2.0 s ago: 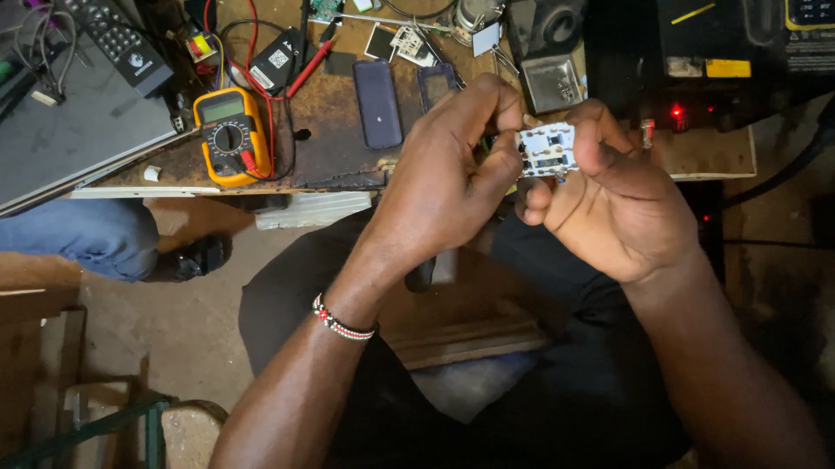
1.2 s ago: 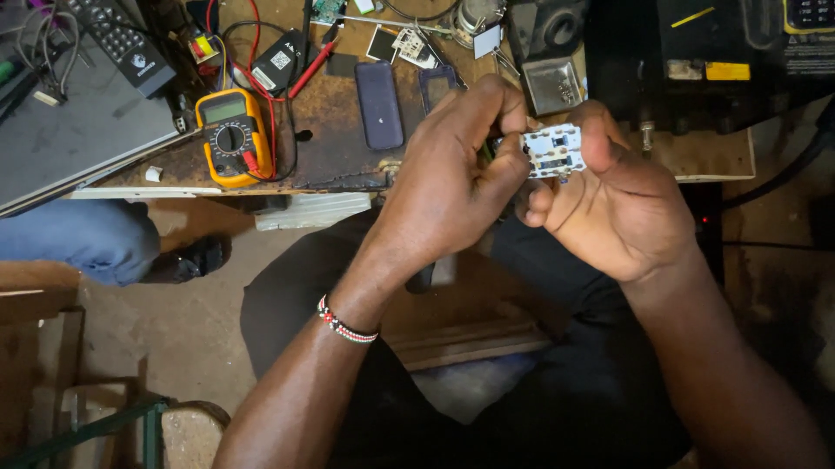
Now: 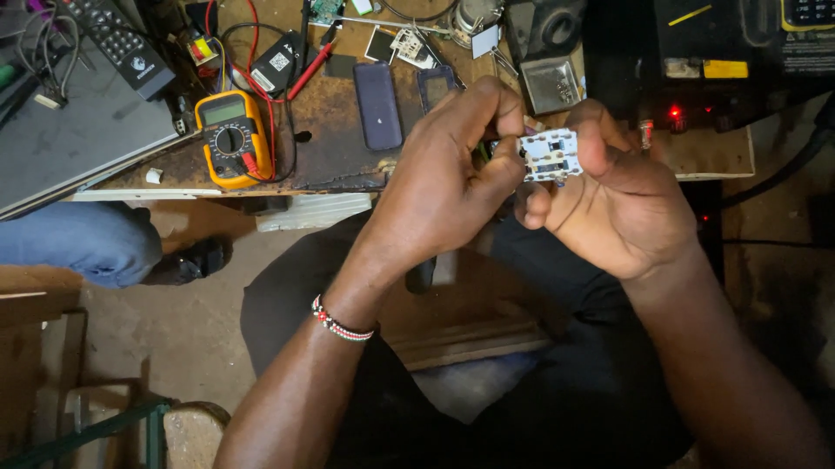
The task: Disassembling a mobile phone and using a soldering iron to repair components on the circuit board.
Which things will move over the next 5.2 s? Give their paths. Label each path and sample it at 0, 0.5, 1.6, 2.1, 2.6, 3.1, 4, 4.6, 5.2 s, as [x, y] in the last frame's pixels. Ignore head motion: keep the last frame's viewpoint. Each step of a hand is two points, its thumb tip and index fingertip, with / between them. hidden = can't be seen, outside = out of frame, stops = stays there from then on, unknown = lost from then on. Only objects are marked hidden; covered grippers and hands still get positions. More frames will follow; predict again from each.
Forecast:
left hand: [502, 155]/[505, 146] [501, 156]/[503, 147] [503, 152]/[498, 150] [506, 150]/[503, 146] [509, 153]/[507, 143] [508, 150]/[505, 147] [514, 145]/[511, 142] [513, 135]/[513, 140] [505, 132]/[514, 134]

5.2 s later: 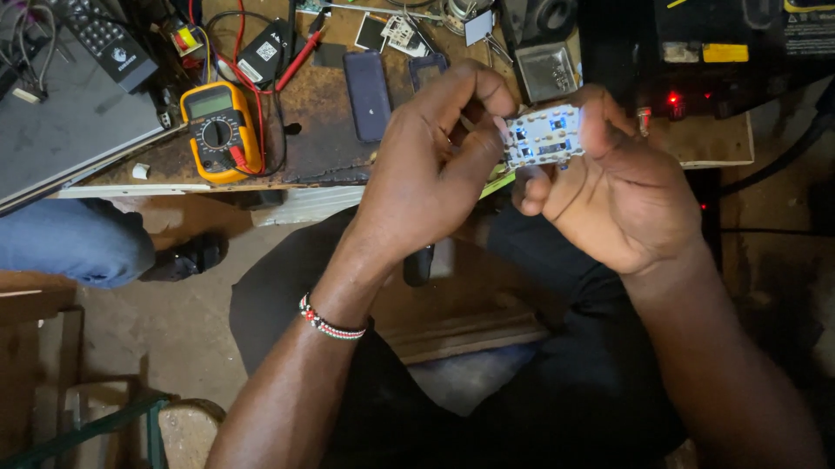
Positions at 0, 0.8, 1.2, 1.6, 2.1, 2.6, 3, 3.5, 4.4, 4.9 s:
opened mobile phone with white keypad circuit board and green casing: [543, 137] [543, 135] [549, 137] [545, 142] [539, 143] [558, 133] [627, 92] [667, 76] [650, 84] [647, 84]
left hand: [497, 119]/[506, 120] [486, 115]/[502, 118] [540, 124]/[519, 108] [517, 104]/[507, 117] [510, 104]/[501, 124] [498, 95]/[504, 107] [496, 94]/[502, 110] [513, 96]/[519, 118] [523, 103]/[526, 124] [524, 108]/[530, 123]
right hand: [589, 118]/[576, 142] [594, 120]/[583, 143] [597, 119]/[581, 142] [591, 128]/[581, 144] [582, 136]/[559, 133] [610, 117]/[596, 141] [707, 62]/[632, 71] [754, 59]/[699, 45] [738, 64]/[679, 46] [727, 71]/[684, 43]

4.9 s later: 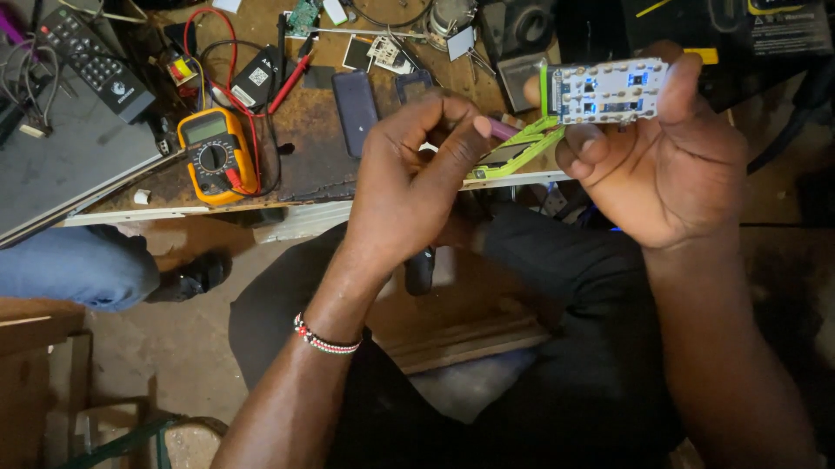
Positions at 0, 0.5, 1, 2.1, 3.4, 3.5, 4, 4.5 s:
opened mobile phone with white keypad circuit board and green casing: [604, 92] [607, 90] [600, 95] [531, 141] [541, 141] [540, 142] [536, 145] [534, 148]
left hand: [489, 121]/[499, 134] [477, 121]/[488, 135] [482, 123]/[485, 137] [475, 119]/[488, 113] [484, 132]/[498, 119] [491, 135]/[498, 123] [493, 137]/[496, 127] [492, 138]/[493, 131]
right hand: [679, 77]/[637, 53] [680, 71]/[633, 54] [671, 77]/[603, 62] [587, 123]/[557, 133] [603, 118]/[570, 135] [597, 117]/[576, 140] [584, 129]/[559, 139] [579, 137]/[556, 134]

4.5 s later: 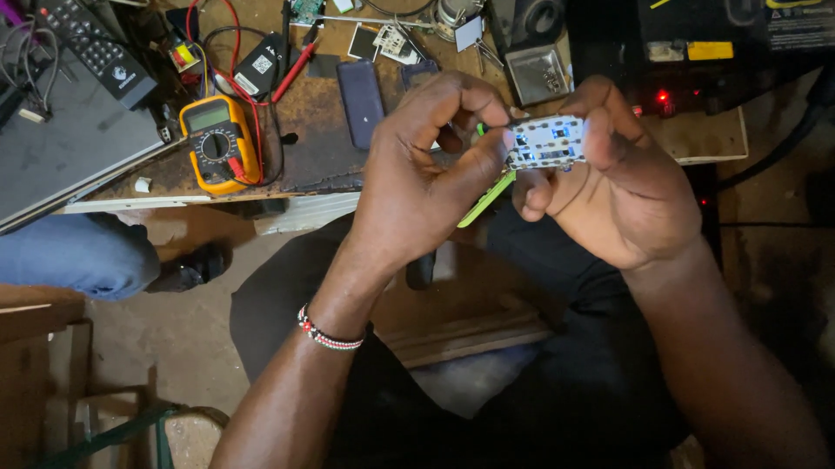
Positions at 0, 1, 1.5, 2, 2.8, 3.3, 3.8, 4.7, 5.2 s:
opened mobile phone with white keypad circuit board and green casing: [545, 142] [544, 143] [546, 143] [540, 145] [530, 148] stops
right hand: [593, 130]/[569, 127] [594, 133]/[561, 131] [598, 129]/[563, 134] [587, 141]/[561, 129] [569, 142]/[537, 133] [566, 141]/[538, 130] [567, 137]/[549, 132] stops

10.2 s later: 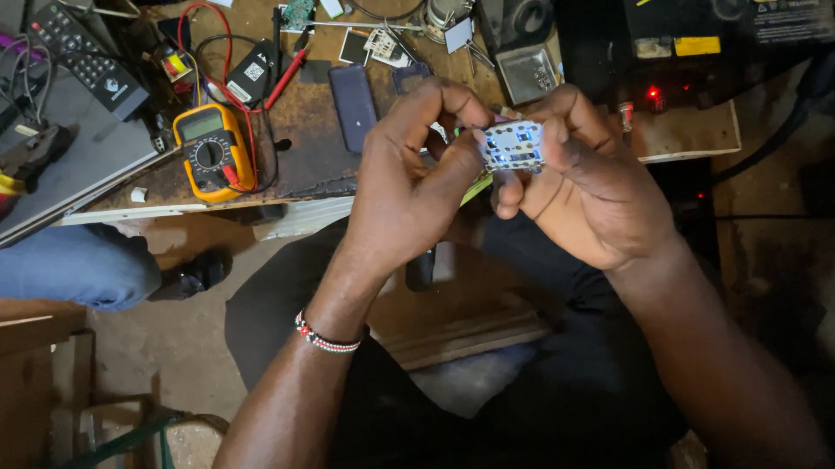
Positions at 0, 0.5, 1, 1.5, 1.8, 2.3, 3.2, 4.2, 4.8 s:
left hand: [472, 134]/[483, 122] [476, 115]/[485, 126] [471, 111]/[482, 125] [466, 111]/[480, 95] [463, 116]/[477, 112] [462, 122]/[480, 97] [465, 127]/[482, 99] [476, 130]/[486, 115] [481, 132]/[484, 114]

